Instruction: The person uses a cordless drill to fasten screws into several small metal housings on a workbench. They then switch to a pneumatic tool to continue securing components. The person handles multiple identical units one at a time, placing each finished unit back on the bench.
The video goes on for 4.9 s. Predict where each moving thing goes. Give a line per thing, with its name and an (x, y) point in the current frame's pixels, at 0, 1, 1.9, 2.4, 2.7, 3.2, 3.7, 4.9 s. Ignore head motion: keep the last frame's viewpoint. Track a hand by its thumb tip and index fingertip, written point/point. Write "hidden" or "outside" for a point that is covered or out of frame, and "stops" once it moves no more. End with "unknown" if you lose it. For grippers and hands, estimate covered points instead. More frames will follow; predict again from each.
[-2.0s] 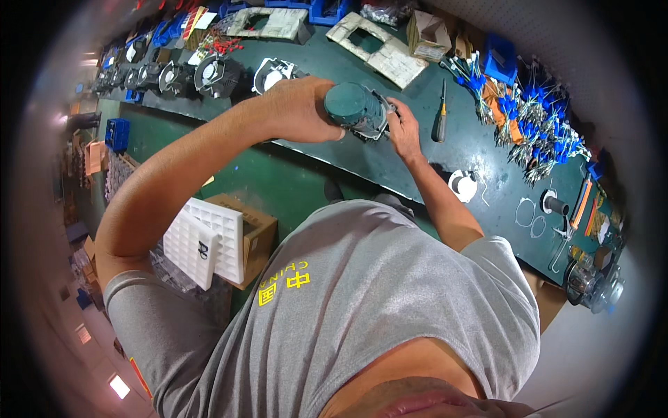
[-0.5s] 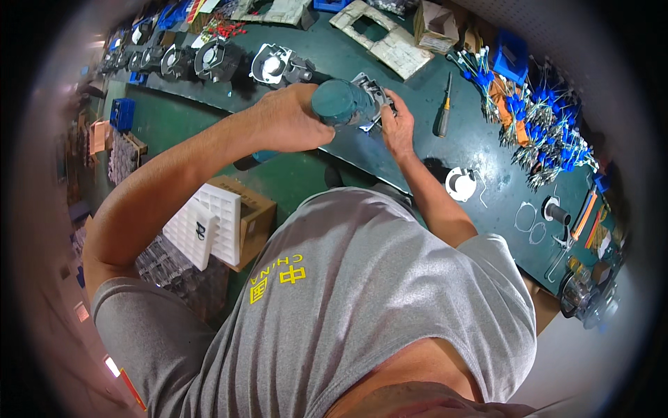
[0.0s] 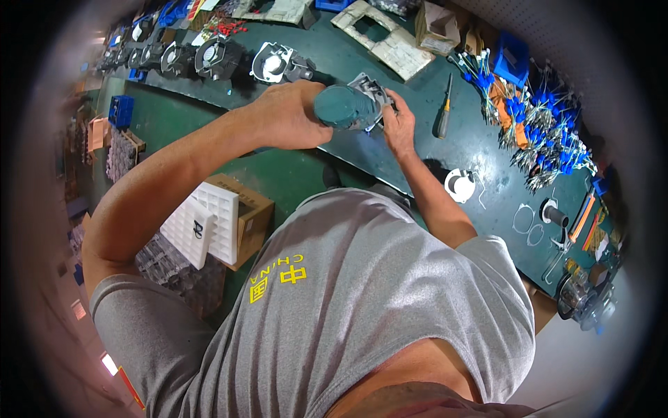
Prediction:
teal cordless drill: (343, 108) (352, 105) (345, 87) (211, 133) (129, 183) (127, 212) (135, 211) (272, 197)
left hand: (328, 132)/(326, 115) (332, 137)/(329, 123) (338, 129)/(332, 112) (234, 119)/(215, 107) (115, 172)/(110, 166) (121, 207)/(107, 205) (132, 197)/(124, 197) (278, 211)/(274, 205)
right hand: (386, 106)/(386, 92) (390, 104)/(387, 91) (392, 101)/(388, 87) (390, 98)/(390, 84) (397, 97)/(401, 83) (407, 104)/(420, 92) (412, 152)/(420, 148) (402, 197)/(404, 192)

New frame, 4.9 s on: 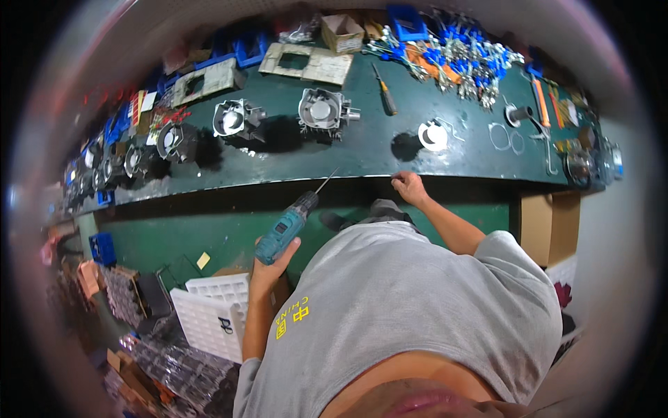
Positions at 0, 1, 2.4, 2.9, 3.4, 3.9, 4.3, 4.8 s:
teal cordless drill: (284, 231) (346, 142) (371, 152) hidden hidden hidden hidden hidden
left hand: (296, 240)/(289, 238) (366, 156)/(355, 154) (315, 277)/(314, 275) (304, 287)/(302, 286) (252, 296)/(253, 294) (223, 292)/(226, 292) (163, 290)/(164, 289) (168, 287)/(171, 288)
right hand: (394, 182)/(393, 178) (379, 107)/(378, 94) (313, 176)/(311, 174) (249, 234)/(245, 229) (184, 232)/(182, 227) (150, 251)/(143, 246) (128, 253)/(122, 244) (105, 242)/(101, 238)

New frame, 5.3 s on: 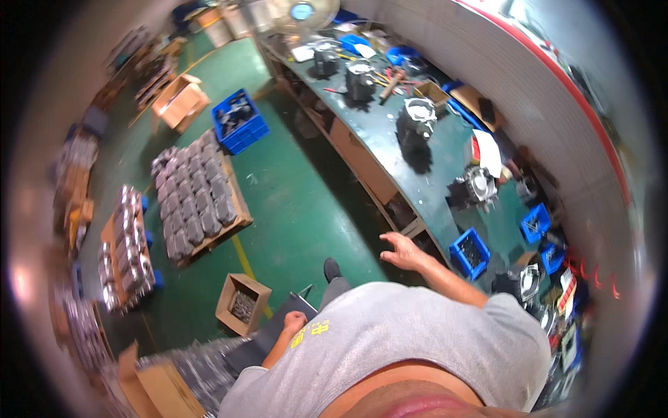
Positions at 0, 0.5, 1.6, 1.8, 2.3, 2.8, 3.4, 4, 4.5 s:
black pneumatic screwdriver with orange coiled hose: (556, 239) (556, 239) (556, 239) (550, 248) (560, 237) (548, 203) (398, 66) (358, 49) (295, 8)
left hand: (304, 318)/(305, 317) (269, 220)/(271, 222) (324, 177)/(322, 175) (330, 183)/(326, 181) (336, 184)/(334, 184) (317, 174)/(316, 176) (395, 78)/(411, 73) (370, 67)/(375, 58) (309, 22)/(311, 22)
right hand: (382, 256)/(381, 236) (381, 206)/(387, 194) (518, 227)/(517, 230) (527, 238)/(525, 240) (540, 232)/(536, 228) (515, 202)/(506, 198) (384, 120)/(385, 124) (350, 96)/(352, 86) (292, 47)/(297, 39)

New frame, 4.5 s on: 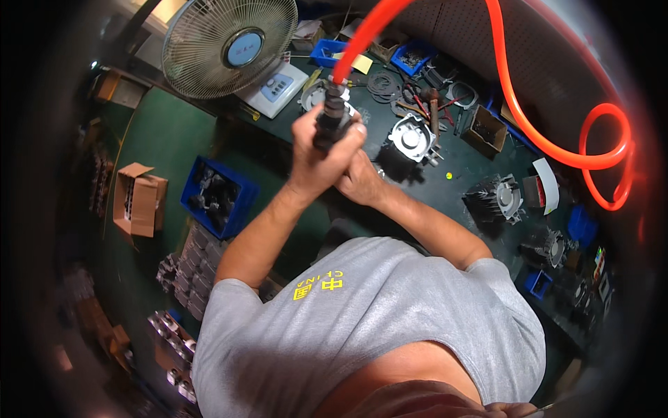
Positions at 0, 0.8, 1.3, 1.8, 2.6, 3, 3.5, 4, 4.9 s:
black pneumatic screwdriver with orange coiled hose: (332, 125) (294, 32) (281, 30) (305, 23) (312, 24) stops
left hand: (359, 130)/(358, 122) (318, 45)/(318, 42) (308, 45)/(309, 43) (336, 50)/(340, 44) (338, 49)/(338, 47) (340, 49)/(339, 48) stops
right hand: (322, 171)/(319, 145) (328, 116)/(349, 99) stops

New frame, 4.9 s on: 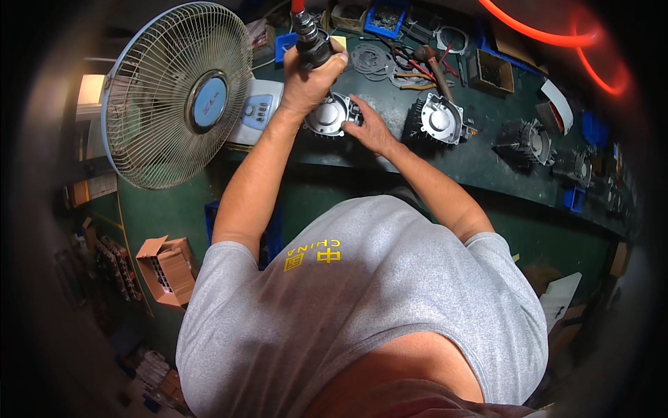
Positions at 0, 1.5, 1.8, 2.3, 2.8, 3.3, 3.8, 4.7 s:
black pneumatic screwdriver with orange coiled hose: (314, 49) (313, 27) (311, 15) (313, 12) (315, 27) (314, 50) (301, 38) (269, 89)
left hand: (341, 56)/(343, 53) (341, 39)/(340, 33) (339, 24)/(338, 19) (342, 21)/(342, 19) (343, 34)/(341, 33) (344, 53)/(342, 47) (337, 44)/(335, 39) (301, 78)/(295, 70)
right hand: (346, 125)/(353, 97) (343, 119)/(351, 91) (342, 112)/(349, 87) (344, 111)/(350, 87) (345, 118)/(351, 91) stops

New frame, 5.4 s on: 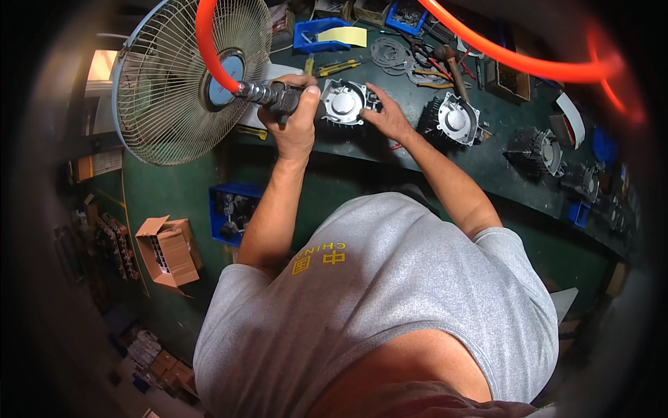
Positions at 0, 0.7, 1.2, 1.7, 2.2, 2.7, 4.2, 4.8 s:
black pneumatic screwdriver with orange coiled hose: (284, 99) (296, 104) (299, 98) (280, 92) (275, 94) (287, 66) (314, 83) (309, 85)
left hand: (314, 89)/(306, 81) (329, 99)/(321, 90) (331, 95)/(326, 83) (311, 80)/(302, 72) (303, 79)/(293, 73) (314, 68)/(313, 60) (343, 80)/(339, 71) (341, 82)/(337, 72)

